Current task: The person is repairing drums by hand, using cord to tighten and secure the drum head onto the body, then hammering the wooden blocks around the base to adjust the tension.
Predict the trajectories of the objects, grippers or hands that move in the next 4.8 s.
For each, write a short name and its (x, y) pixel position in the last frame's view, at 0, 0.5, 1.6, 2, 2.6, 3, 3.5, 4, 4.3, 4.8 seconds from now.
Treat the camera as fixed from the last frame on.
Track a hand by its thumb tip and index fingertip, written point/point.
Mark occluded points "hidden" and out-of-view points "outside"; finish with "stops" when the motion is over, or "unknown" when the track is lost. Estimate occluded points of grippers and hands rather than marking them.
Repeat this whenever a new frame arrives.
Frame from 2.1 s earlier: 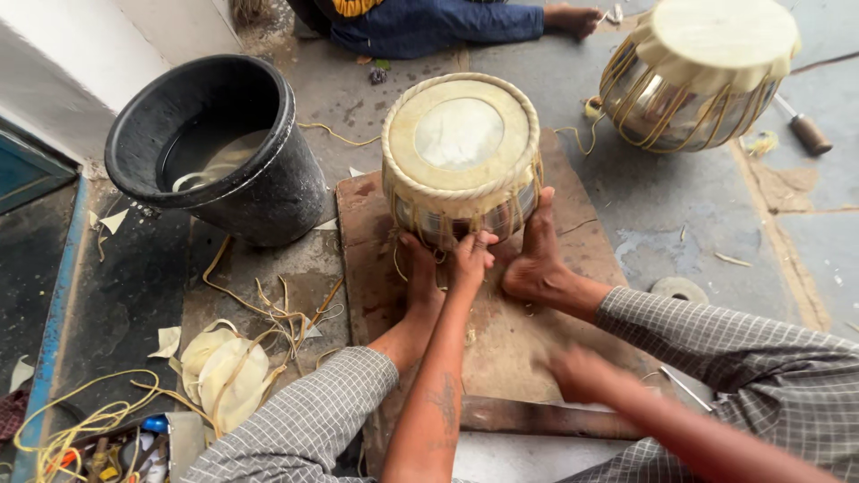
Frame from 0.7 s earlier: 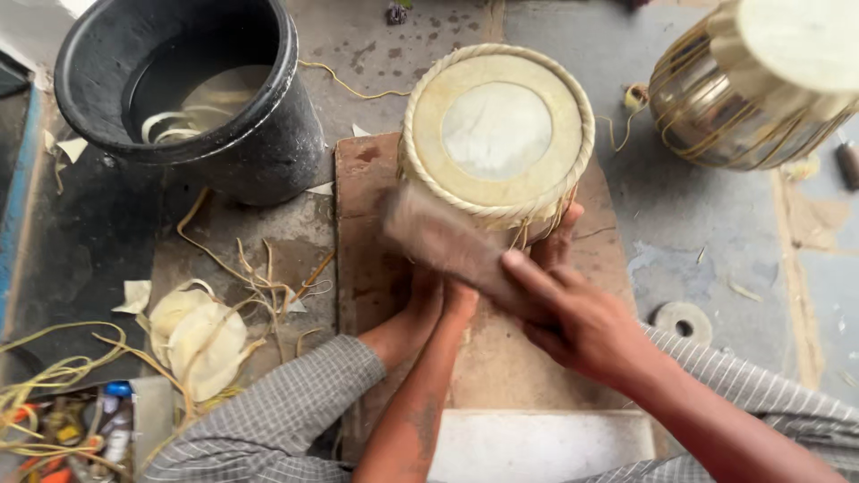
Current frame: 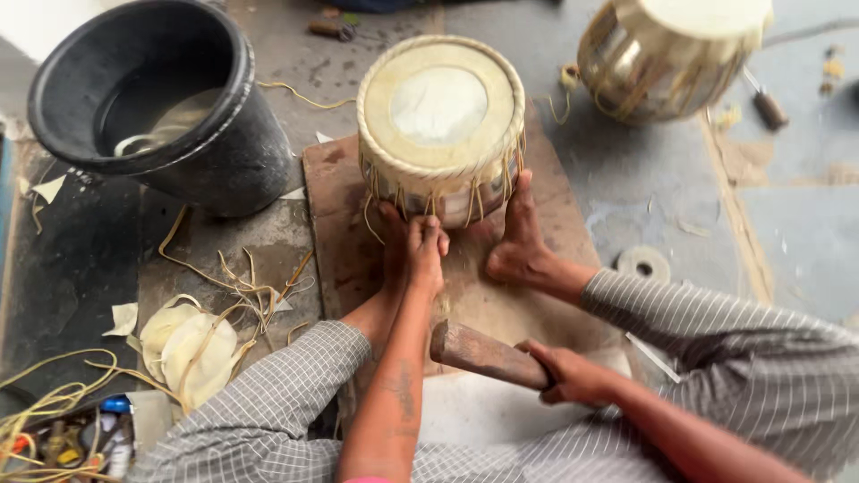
tabla drum with braided rim and cord lacing: (442, 127) (454, 118) (451, 125) (448, 123) (446, 114) (447, 121) (450, 127) (448, 119) (458, 111) (462, 115)
dark wooden club: (530, 369) (529, 396) (529, 396) (529, 396) (534, 399) (588, 325) (567, 147) (511, 154) (427, 149) (522, 309)
left hand: (434, 219)/(441, 225) (449, 216)/(455, 224) (466, 230)/(464, 230) (466, 232)/(465, 228) (450, 195)/(464, 203) (436, 211)/(451, 221) (441, 219)/(451, 243) (443, 216)/(451, 245) (445, 216)/(452, 238) (448, 223)/(455, 231)
right hand: (545, 397)/(521, 346) (488, 225)/(492, 214) (475, 238)/(476, 228) (479, 204)/(488, 193) (544, 407)/(508, 373) (605, 358)/(573, 300) (508, 179)/(482, 177) (510, 192)/(489, 156) (478, 229)/(464, 155) (530, 343)/(513, 288)

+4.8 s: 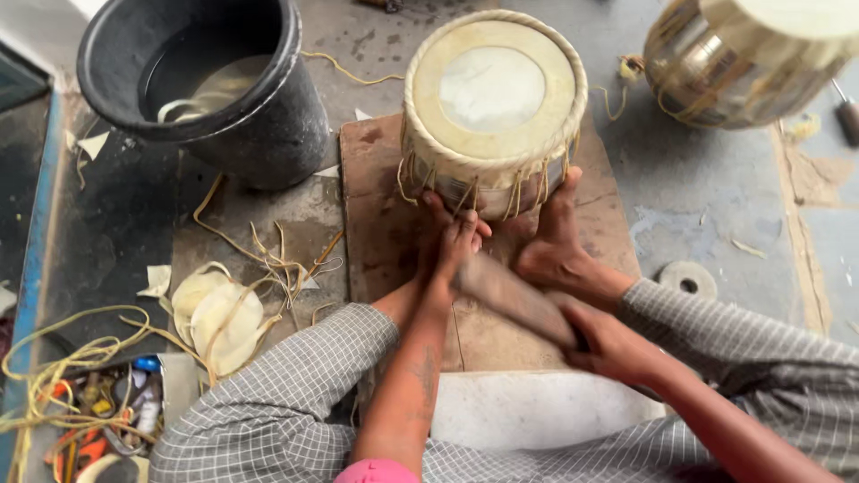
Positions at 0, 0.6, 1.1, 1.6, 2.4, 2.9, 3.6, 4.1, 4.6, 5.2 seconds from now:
tabla drum with braided rim and cord lacing: (493, 110) (484, 119) (483, 117) (476, 117) (477, 126) (480, 120) (494, 124) (484, 117) (490, 114) (491, 113)
dark wooden club: (557, 322) (560, 430) (560, 430) (560, 430) (560, 430) (561, 420) (629, 268) (652, 110) (526, 157) (492, 232)
left hand: (474, 223)/(480, 231) (478, 220)/(481, 228) (477, 221)/(473, 224) (494, 239)/(497, 230) (496, 219)/(512, 233) (465, 203)/(475, 237) (473, 216)/(448, 201) (473, 215)/(482, 228) (471, 214)/(477, 229) (478, 214)/(482, 237)
right hand: (562, 356)/(545, 298) (507, 219)/(513, 206) (504, 226)/(513, 221) (497, 243)/(500, 238) (515, 283)/(510, 258) (585, 443)/(558, 404) (655, 280)/(613, 264) (555, 173)/(518, 168) (538, 214)/(517, 161) (515, 259)/(493, 207)

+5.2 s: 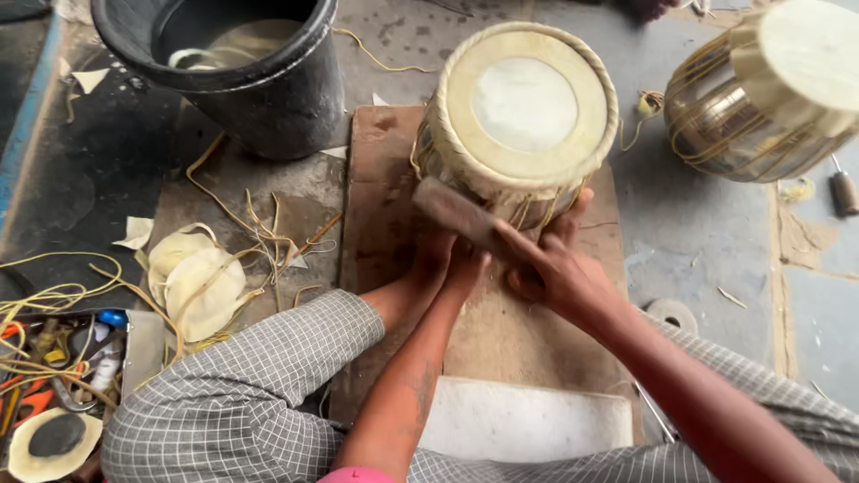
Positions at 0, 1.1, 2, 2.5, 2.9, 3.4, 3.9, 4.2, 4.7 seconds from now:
tabla drum with braided rim and cord lacing: (521, 123) (517, 127) (512, 129) (511, 128) (507, 122) (512, 116) (500, 139) (512, 134) (517, 126)
dark wooden club: (510, 246) (541, 447) (541, 447) (541, 447) (541, 447) (598, 462) (691, 316) (673, 160) (537, 224)
left hand: (490, 222)/(489, 246) (494, 234)/(493, 239) (503, 265)/(504, 252) (500, 242)/(497, 239) (503, 226)/(502, 254) (484, 178)/(485, 217) (480, 228)/(459, 222) (486, 237)/(456, 221) (490, 238)/(487, 237)
right hand: (525, 275)/(513, 220) (514, 224)/(525, 222) (505, 253)/(503, 248) (510, 247)/(519, 247) (519, 374)/(514, 326) outside/(552, 436) (696, 353)/(711, 282) (626, 252)/(629, 187) (537, 257)/(536, 190)

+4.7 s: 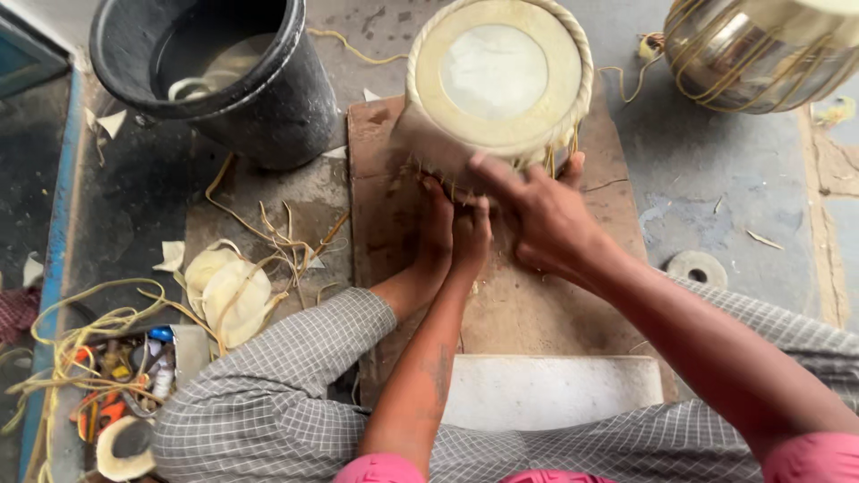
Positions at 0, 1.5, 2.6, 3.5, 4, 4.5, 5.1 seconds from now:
tabla drum with braided rim and cord lacing: (497, 94) (487, 96) (487, 96) (474, 102) (480, 118) (476, 107) (489, 94)
dark wooden club: (499, 190) (546, 422) (546, 422) (546, 422) (563, 424) (652, 230) (525, 217)
left hand: (484, 211)/(483, 210) (483, 209)/(480, 214) (481, 209)/(479, 214) (491, 200)/(496, 196) (462, 210)/(478, 219) (454, 196)/(456, 198) (463, 206)/(471, 223)
right hand: (508, 223)/(493, 157) (502, 195)/(511, 198) (499, 209)/(500, 210) (500, 235)/(503, 225) (562, 448)/(548, 406) (631, 249)/(640, 193) (544, 227)/(525, 180)

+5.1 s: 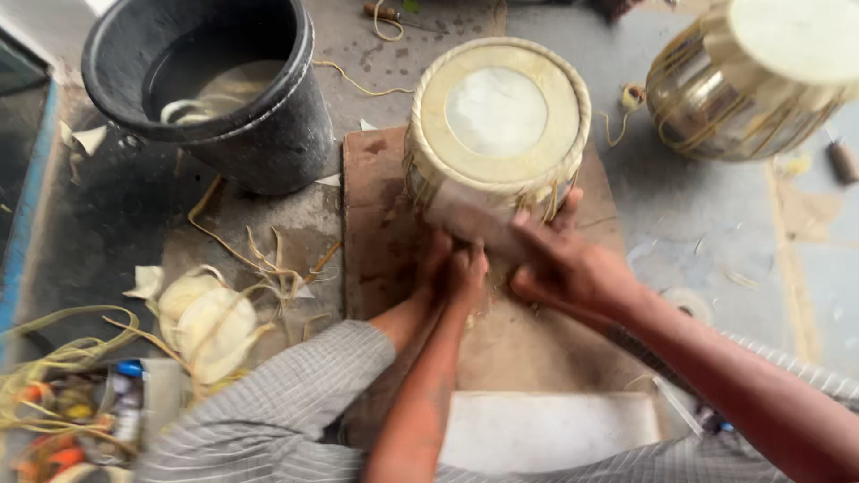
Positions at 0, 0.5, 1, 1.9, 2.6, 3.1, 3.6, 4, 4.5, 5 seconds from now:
dark wooden club: (537, 255) (515, 270) (567, 432) (569, 456) (569, 456) (574, 457) (673, 440) (654, 330) (814, 154) (700, 137)
left hand: (468, 239)/(473, 256) (479, 245)/(440, 230) (477, 249)/(478, 254) (475, 242)/(473, 243) (490, 257)/(486, 258) (486, 220)/(484, 247) (468, 230)/(479, 262) (451, 226)/(468, 248) (485, 235)/(436, 217) (483, 240)/(434, 221)
right hand: (553, 264)/(535, 218) (511, 280)/(493, 215) (568, 420)/(542, 392) (500, 259)/(506, 254) (506, 239)/(516, 228) (563, 447)/(540, 422) (640, 451)/(603, 377) (631, 332)/(619, 272) (630, 242)/(642, 176) (560, 243)/(573, 172)

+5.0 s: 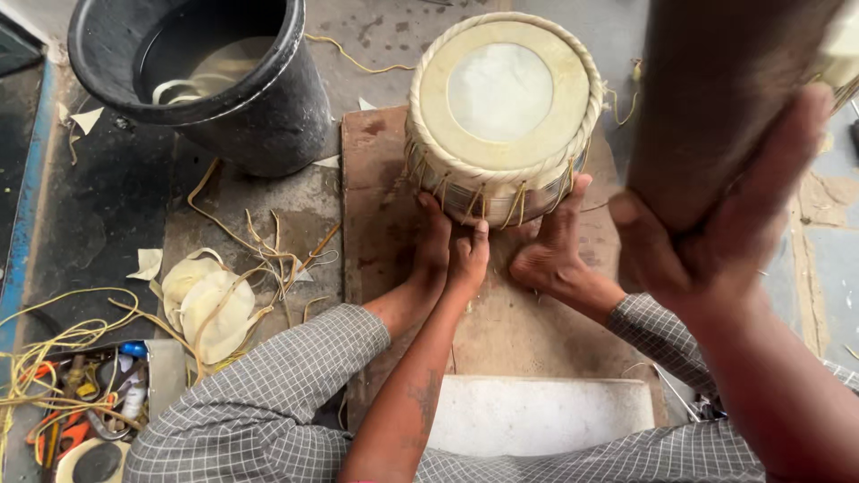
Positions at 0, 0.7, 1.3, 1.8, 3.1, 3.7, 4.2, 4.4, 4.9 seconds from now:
tabla drum with braided rim and cord lacing: (502, 115) (499, 119) (493, 112) (505, 96) (497, 119) (498, 119) (506, 114) stops
dark wooden club: (711, 121) (548, 426) (535, 401) (535, 401) (547, 427) (640, 354) (569, 181) (512, 222) (545, 303)
left hand: (481, 223)/(431, 202) (473, 232)/(472, 238) (479, 223)/(482, 231) (484, 220)/(480, 223) (483, 191)/(475, 223) (474, 217)/(464, 208) (489, 223)/(469, 205) (490, 226)/(474, 211) (484, 229)/(482, 232)
right hand: (557, 232)/(571, 156) (543, 421)/(511, 396) (506, 211)/(519, 207) (519, 219)/(513, 238) (565, 430)/(531, 396) (649, 361)/(611, 320) (579, 232)/(572, 180) (531, 268)/(529, 211) (560, 344)/(553, 283)

